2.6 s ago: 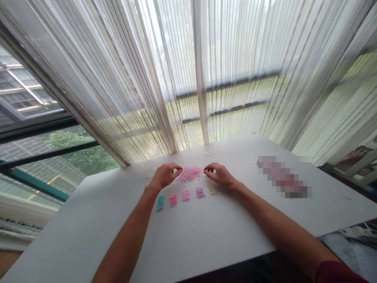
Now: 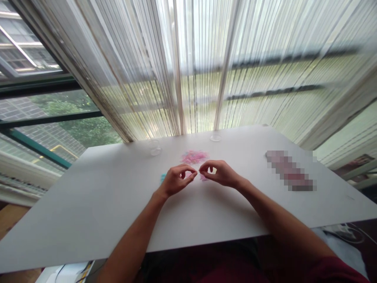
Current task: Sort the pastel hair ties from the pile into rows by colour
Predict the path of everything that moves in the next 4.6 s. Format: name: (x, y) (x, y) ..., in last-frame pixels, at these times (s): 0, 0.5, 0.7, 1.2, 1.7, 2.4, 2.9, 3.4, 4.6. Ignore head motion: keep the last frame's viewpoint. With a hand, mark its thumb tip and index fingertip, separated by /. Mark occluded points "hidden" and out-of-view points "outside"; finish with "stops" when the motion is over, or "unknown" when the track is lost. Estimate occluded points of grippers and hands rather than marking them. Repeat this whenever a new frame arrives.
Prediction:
pale yellow hair tie: (198, 171) (216, 169) (218, 172) (220, 179) (220, 186) (220, 181) (217, 181) hidden hidden
left hand: (195, 174)/(196, 174) (192, 175)/(194, 175) (192, 174)/(193, 174) (191, 174)/(193, 175) (191, 174)/(192, 174) (191, 174)/(192, 174) (190, 174)/(191, 174) (186, 164)/(187, 160) (192, 156)/(192, 156)
right hand: (203, 173)/(200, 173) (218, 169)/(216, 171) (223, 174)/(219, 175) (224, 180)/(223, 182) (227, 187)/(222, 189) (227, 182)/(220, 183) (224, 183)/(218, 183) (222, 158)/(217, 159) (211, 159)/(209, 157)

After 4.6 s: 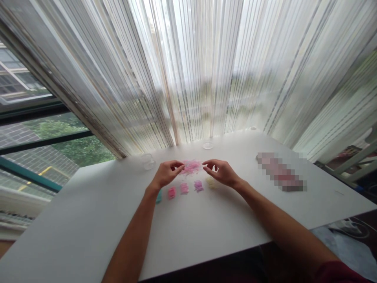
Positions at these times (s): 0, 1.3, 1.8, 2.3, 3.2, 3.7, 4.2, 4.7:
light pink hair tie: hidden (180, 174) (189, 175) (190, 183) (187, 191) (184, 195) (185, 195) hidden
left hand: (185, 167)/(185, 167) (181, 174)/(180, 175) (187, 178)/(186, 173) (188, 185)/(189, 184) (184, 192)/(184, 192) (182, 196)/(181, 195) (183, 196)/(182, 195) (171, 175)/(172, 175)
right hand: (204, 168)/(201, 166) (199, 173)/(197, 174) (197, 176)/(195, 176) (193, 185)/(192, 186) (192, 190)/(191, 190) (200, 174)/(199, 177) (202, 173)/(201, 175) (207, 165)/(206, 166)

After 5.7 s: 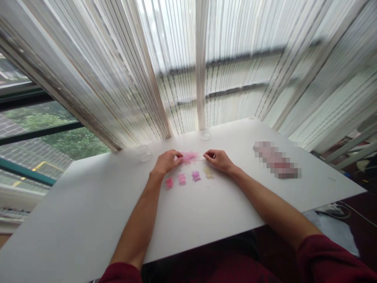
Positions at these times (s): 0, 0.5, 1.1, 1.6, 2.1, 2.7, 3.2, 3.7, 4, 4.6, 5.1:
light pink hair tie: hidden (180, 155) (189, 169) (190, 176) (189, 174) stops
left hand: (182, 159)/(182, 158) (179, 157)/(179, 156) (189, 173)/(188, 170) (188, 177)/(187, 178) (187, 175)/(187, 174) (187, 175)/(188, 175) (188, 174)/(186, 173) (187, 174)/(187, 173) (187, 174)/(186, 172) (189, 173)/(188, 172) (187, 169)/(189, 174)
right hand: (205, 156)/(204, 158) (205, 156)/(204, 158) (190, 170)/(188, 169) (192, 175)/(192, 176) (191, 175)/(190, 175) (190, 176)/(190, 174) (190, 174)/(192, 174) (191, 173)/(192, 172) stops

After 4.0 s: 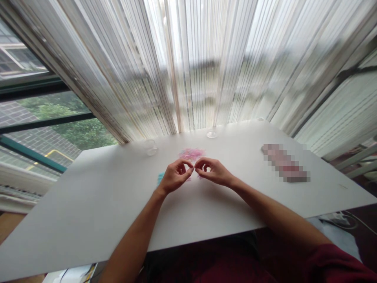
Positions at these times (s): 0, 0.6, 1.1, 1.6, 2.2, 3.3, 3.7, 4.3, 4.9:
light pink hair tie: (194, 168) (195, 167) (195, 168) (196, 172) (194, 170) (193, 170) (187, 177) (192, 178) (192, 175)
left hand: (194, 170)/(192, 168) (195, 169)/(194, 168) (194, 165)/(195, 170) (195, 168)/(192, 176) (194, 166)/(191, 172) (190, 173)/(191, 170) (186, 178)/(186, 177) (192, 180)/(192, 179) (191, 176)/(191, 179)
right hand: (197, 171)/(195, 170) (196, 169)/(198, 169) (196, 169)/(195, 168) (199, 174)/(199, 175) (195, 172)/(197, 172) (197, 172)/(197, 171) (200, 168)/(198, 167) (195, 179)/(195, 179) (195, 175)/(195, 175)

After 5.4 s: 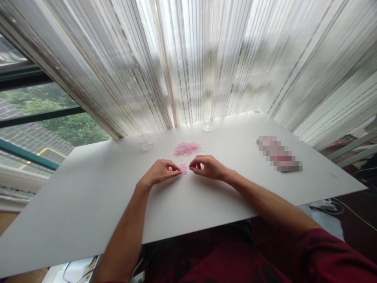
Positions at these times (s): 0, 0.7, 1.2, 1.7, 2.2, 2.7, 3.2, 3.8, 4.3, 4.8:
left hand: (182, 172)/(181, 173) (181, 172)/(180, 172) (175, 160)/(175, 161) (176, 174)/(177, 176) (172, 177)/(173, 179) (174, 178)/(175, 179) (179, 178)/(179, 177) (179, 180)/(180, 178) stops
right hand: (192, 169)/(191, 171) (193, 167)/(192, 169) (202, 152)/(201, 154) (196, 168)/(194, 168) (192, 173)/(190, 175) (191, 172)/(192, 175) (191, 178)/(195, 182) (192, 176)/(192, 181) (193, 174)/(191, 178) (195, 172)/(194, 177)

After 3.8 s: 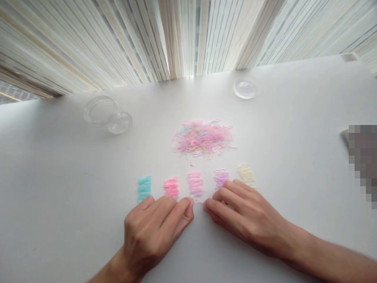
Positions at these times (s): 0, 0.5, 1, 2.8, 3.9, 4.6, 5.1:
left hand: (186, 206)/(188, 205) (190, 208)/(191, 209) (190, 210)/(192, 209) (194, 208)/(197, 203) (178, 148)/(184, 137) (184, 144)/(184, 140) (177, 141)/(175, 137)
right hand: (214, 208)/(211, 211) (216, 204)/(211, 207) (221, 203)/(216, 206) (242, 200)/(236, 201) (251, 135)/(240, 134) (247, 135)/(238, 134) (244, 135)/(236, 135)

